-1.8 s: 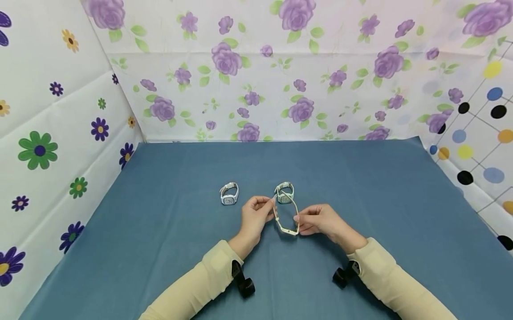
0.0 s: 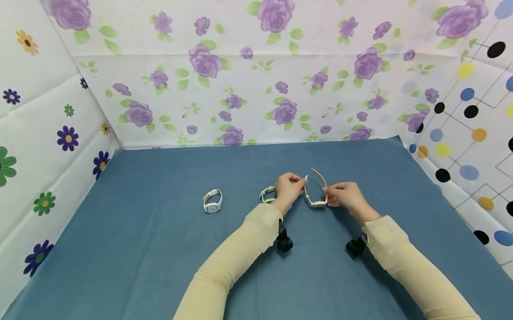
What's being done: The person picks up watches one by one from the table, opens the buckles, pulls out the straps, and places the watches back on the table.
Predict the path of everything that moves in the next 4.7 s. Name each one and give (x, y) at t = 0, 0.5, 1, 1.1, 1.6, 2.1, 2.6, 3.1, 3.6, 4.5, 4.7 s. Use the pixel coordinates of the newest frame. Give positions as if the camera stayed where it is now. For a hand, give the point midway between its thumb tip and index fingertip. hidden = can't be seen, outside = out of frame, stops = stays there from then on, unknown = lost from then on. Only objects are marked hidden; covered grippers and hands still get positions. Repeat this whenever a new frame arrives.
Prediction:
mint green wristwatch: (268, 195) (268, 195) (268, 195) (268, 195) (268, 195) (268, 195) (270, 199) (270, 199) (270, 211) (274, 241) (275, 240)
left hand: (301, 180) (304, 183) (302, 180) (301, 178) (283, 167) (256, 179) (261, 189) (262, 191) (263, 201) (268, 229) (268, 227)
right hand: (319, 189) (320, 190) (321, 190) (322, 188) (313, 178) (288, 181) (273, 192) (271, 193) (272, 203) (270, 226) (271, 226)

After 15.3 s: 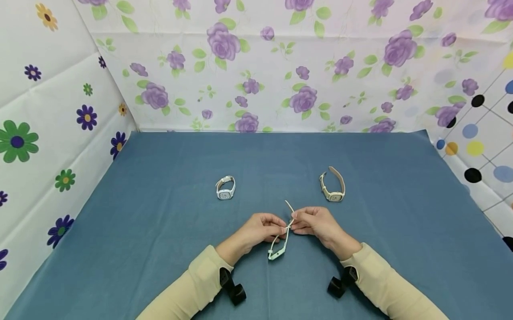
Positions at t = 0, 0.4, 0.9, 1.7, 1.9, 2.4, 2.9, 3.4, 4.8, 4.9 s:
mint green wristwatch: (280, 240) (279, 242) (278, 240) (283, 237) (283, 236) (282, 234) (283, 233) (282, 230) stops
left hand: (284, 228) (283, 231) (281, 228) (280, 220) (277, 219) (276, 217) (273, 214) (270, 211) (266, 206) (266, 206)
right hand: (288, 216) (285, 218) (285, 215) (282, 222) stops

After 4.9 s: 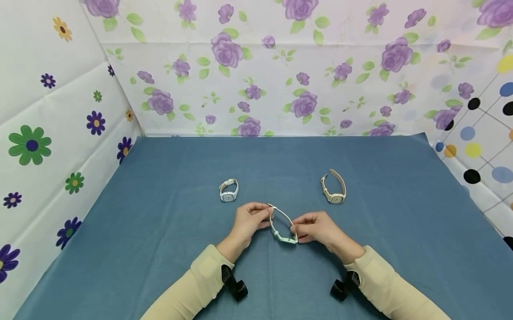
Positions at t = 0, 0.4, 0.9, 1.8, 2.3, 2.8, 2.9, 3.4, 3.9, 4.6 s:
mint green wristwatch: (283, 228) (283, 225) (284, 222) (284, 203) (283, 198) (285, 195) stops
left hand: (269, 207) (265, 205) (265, 203) (267, 183) (272, 178) stops
right hand: (287, 225) (288, 224) (291, 220) (291, 196) (289, 190) stops

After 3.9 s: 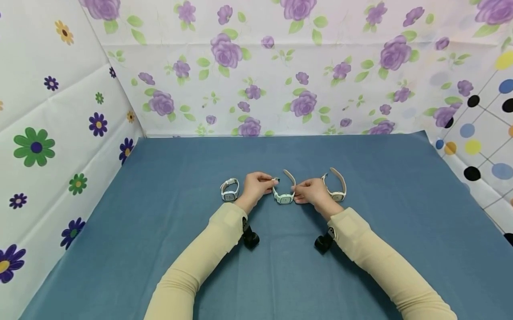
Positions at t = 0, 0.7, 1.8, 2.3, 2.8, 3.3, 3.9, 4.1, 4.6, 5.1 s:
left hand: (273, 179) (273, 177) (243, 168) (223, 172) (221, 179) (221, 181) (223, 183) (223, 182) (223, 180) (226, 176)
right hand: (288, 188) (288, 187) (263, 172) (248, 178) (236, 186) (233, 189) (233, 188) (233, 188) (233, 187) (237, 182)

